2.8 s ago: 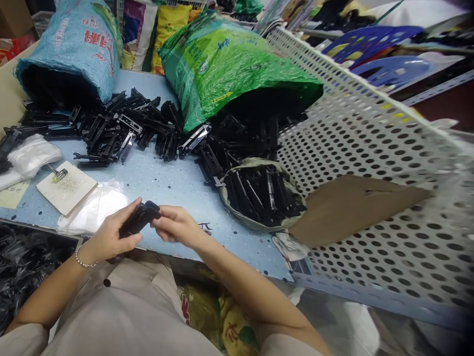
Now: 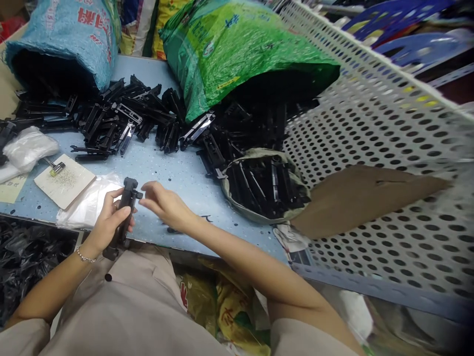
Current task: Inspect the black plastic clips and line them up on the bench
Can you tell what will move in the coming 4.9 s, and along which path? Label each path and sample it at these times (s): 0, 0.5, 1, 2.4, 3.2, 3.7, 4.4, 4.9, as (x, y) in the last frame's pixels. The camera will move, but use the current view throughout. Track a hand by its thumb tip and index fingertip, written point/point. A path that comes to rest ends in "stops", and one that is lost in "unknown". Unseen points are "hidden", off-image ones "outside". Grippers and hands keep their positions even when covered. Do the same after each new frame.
black plastic clip: (122, 218) (122, 215) (124, 214) (179, 214) stops
black plastic clip: hidden hidden hidden hidden (148, 198) (146, 193) (158, 219) (158, 219)
black plastic clip: hidden hidden hidden hidden hidden hidden (150, 177) (141, 194)
left hand: (132, 207)/(126, 192) (129, 200)/(128, 194) (133, 203)/(128, 192) (161, 208)/(158, 190) (154, 201)/(144, 179) (146, 196)/(145, 186) (142, 175)/(137, 164) (145, 194)/(135, 173)

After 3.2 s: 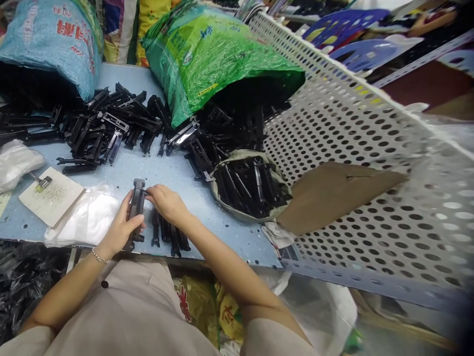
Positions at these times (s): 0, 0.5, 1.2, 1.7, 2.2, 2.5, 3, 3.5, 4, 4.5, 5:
black plastic clip: (136, 213) (135, 205) (149, 231) stops
black plastic clip: hidden hidden (138, 189) (130, 208) (128, 217) (133, 207) (157, 189) (132, 188) (126, 215) (144, 220) (144, 220)
black plastic clip: hidden hidden (176, 157) (176, 157) (176, 157) (176, 157) (176, 157) (176, 157) (174, 160) (151, 187) (135, 220)
left hand: (144, 213)/(133, 189) (137, 206)/(136, 195) (131, 186)/(125, 173) (135, 205)/(124, 184) (132, 207)/(133, 196) (130, 203)/(124, 181) (136, 204)/(154, 210) (139, 184)/(139, 169) (129, 203)/(131, 202) (135, 198)/(131, 182) (140, 209)/(131, 188)
right hand: (146, 194)/(145, 193) (144, 201)/(148, 206) (152, 191)/(147, 196) (139, 181)/(139, 195) (139, 200)/(145, 203) (142, 206)/(143, 217) (166, 172)/(165, 186) (159, 191)/(156, 195) (162, 168)/(164, 170) (156, 192)/(152, 192) (140, 202)/(145, 203)

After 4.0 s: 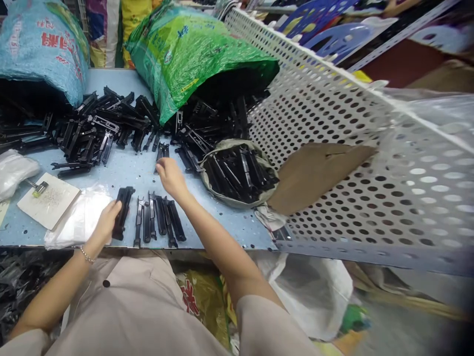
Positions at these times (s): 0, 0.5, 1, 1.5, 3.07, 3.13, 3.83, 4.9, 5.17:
black plastic clip: (122, 212) (139, 217) stops
black plastic clip: (162, 155) (141, 182) (126, 212) (124, 215) (127, 207) (129, 207) (96, 206) (92, 232) (99, 236)
left hand: (124, 201)/(127, 200) (129, 195)/(125, 181) (133, 204)/(125, 186) (132, 201)/(134, 194) (123, 203)/(122, 192) (123, 208)/(122, 197) (97, 214)/(96, 217) (86, 239)/(93, 219) (70, 232)/(71, 213)
right hand: (154, 165)/(156, 167) (149, 187)/(146, 188) (133, 198)/(139, 199) (136, 202)/(139, 201) (133, 234)/(133, 212) (135, 230)/(134, 215) (113, 217)/(111, 218) (115, 233)/(103, 244) (120, 234)/(108, 246)

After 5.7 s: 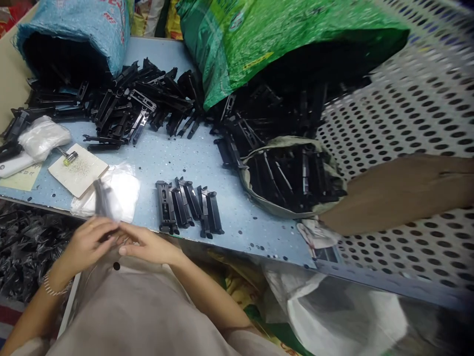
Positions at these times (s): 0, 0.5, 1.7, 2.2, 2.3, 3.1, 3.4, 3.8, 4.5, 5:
black plastic clip: (181, 204) (181, 204) (181, 204) (181, 204) (181, 204) (173, 204) (152, 191) (144, 186) (86, 223) hidden
black plastic clip: (166, 207) (162, 205) (145, 212) (123, 204) (112, 211) hidden hidden hidden hidden hidden
small clear plastic bag: hidden hidden (118, 195) (120, 197) (109, 202) hidden hidden hidden hidden hidden
small clear plastic bag: hidden hidden hidden hidden hidden (113, 191) (116, 191) (113, 191) (87, 219) hidden
left hand: (105, 241)/(115, 225) (77, 251)/(76, 251) (111, 197)/(122, 194) (133, 233)/(143, 210) (117, 238)/(129, 217) (131, 202)/(129, 202) (126, 198)/(123, 200) (110, 198)/(120, 193) (96, 251)/(105, 239) (100, 234)/(103, 231)
right hand: (120, 249)/(110, 228) (158, 207)/(165, 185) (151, 213)/(136, 220) (134, 213)/(127, 212) (134, 218)/(120, 218) (181, 217)/(182, 211) (151, 206)/(147, 202) (146, 201)/(144, 199) (139, 223)/(133, 212) (191, 213)/(191, 205)

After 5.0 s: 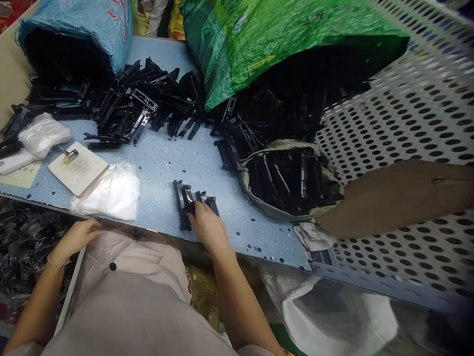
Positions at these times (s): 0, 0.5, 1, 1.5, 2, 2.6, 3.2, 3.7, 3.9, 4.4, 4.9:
black plastic clip: (184, 204) (153, 193) (156, 202) (94, 231) hidden hidden hidden hidden hidden hidden hidden
black plastic clip: (208, 205) (208, 205) (208, 205) (208, 205) (212, 218) (150, 195) (143, 210) (91, 249) hidden hidden hidden
handful of black plastic clips: hidden hidden hidden hidden hidden hidden hidden hidden (134, 118) (134, 118) (178, 137)
small clear plastic bag: (111, 193) (114, 191) (116, 192) (90, 221) hidden hidden hidden hidden hidden hidden hidden
small clear plastic bag: hidden hidden hidden hidden (112, 192) (114, 192) (118, 191) (89, 234) hidden hidden hidden
left hand: (100, 232)/(102, 230) (129, 195)/(126, 197) (114, 195)/(124, 182) (99, 255)/(111, 239) (92, 237)/(90, 238) (129, 196)/(124, 197) (115, 195)/(122, 180) (99, 259)/(108, 247) (85, 266)/(84, 262) (98, 176)/(102, 164) (159, 132)/(153, 131)
right hand: (190, 213)/(191, 206) (151, 207)/(147, 203) (152, 213)/(149, 215) (131, 231)/(124, 225) (213, 223)/(213, 223) (146, 203)/(141, 201) (145, 216)/(141, 221) (120, 245)/(113, 233) (129, 217)/(124, 212) (152, 200)/(150, 199) (154, 203)/(147, 203)

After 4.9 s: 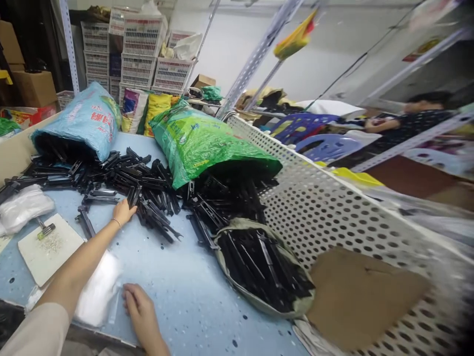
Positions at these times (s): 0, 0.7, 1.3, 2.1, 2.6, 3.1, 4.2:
black plastic clip: hidden (127, 263) (119, 275) (148, 234) (124, 232) hidden (137, 299)
black plastic clip: hidden (187, 252) (187, 252) (187, 252) (187, 252) (187, 252) (173, 250)
left hand: (136, 206)/(131, 203) (129, 273)/(131, 255) (129, 260)/(127, 259) (125, 259)/(141, 253) (126, 264)/(125, 253) unknown
right hand: (126, 292)/(119, 290) (134, 260)/(136, 248) (133, 264)/(133, 267) (142, 274)/(143, 294) (138, 238)/(137, 220) (138, 266)/(136, 261) (170, 249)/(169, 243)

